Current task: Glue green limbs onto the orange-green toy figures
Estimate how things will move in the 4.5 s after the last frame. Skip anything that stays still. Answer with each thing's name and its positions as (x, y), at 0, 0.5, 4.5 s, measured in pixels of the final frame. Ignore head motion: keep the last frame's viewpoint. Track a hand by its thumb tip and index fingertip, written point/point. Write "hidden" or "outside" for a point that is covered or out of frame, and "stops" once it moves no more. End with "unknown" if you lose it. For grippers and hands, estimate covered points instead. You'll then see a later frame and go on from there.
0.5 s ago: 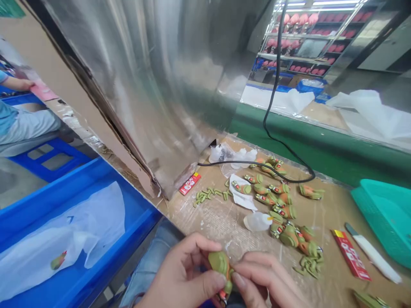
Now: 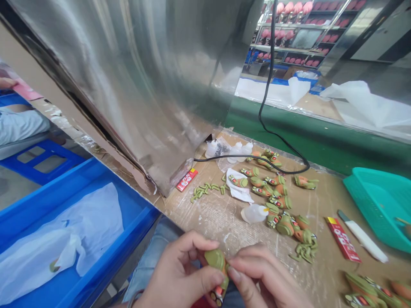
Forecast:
clear glue bottle with yellow nozzle: (254, 213) (254, 213) (280, 264)
orange-green toy figure: (217, 272) (253, 291) hidden
orange-green toy figure: (239, 181) (239, 181) (210, 233)
left hand: (224, 272)/(217, 253) (254, 275)/(243, 269) (217, 229)/(213, 212)

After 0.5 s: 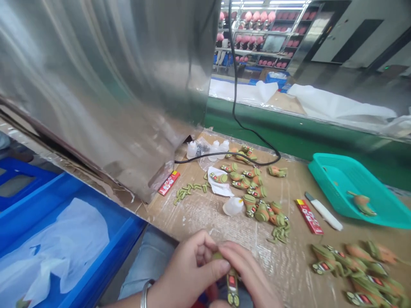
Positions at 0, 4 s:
clear glue bottle with yellow nozzle: (233, 206) (249, 248)
orange-green toy figure: (220, 177) (189, 231)
left hand: (229, 263)/(220, 260) (191, 226)/(189, 211)
right hand: (221, 289)/(224, 250) (237, 242)/(249, 231)

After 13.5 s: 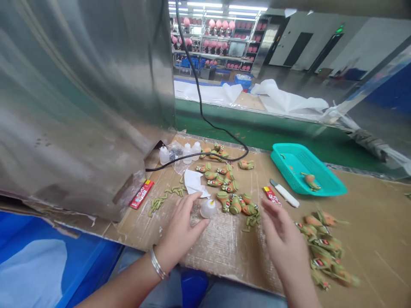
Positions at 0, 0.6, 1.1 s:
clear glue bottle with yellow nozzle: (207, 208) (183, 204) (185, 204)
orange-green toy figure: (223, 200) (205, 204) (205, 228)
bunch of orange-green toy figures: (242, 204) (219, 213) (220, 216)
left hand: (203, 219)/(203, 196) (187, 209)/(186, 194) (186, 211)/(186, 194)

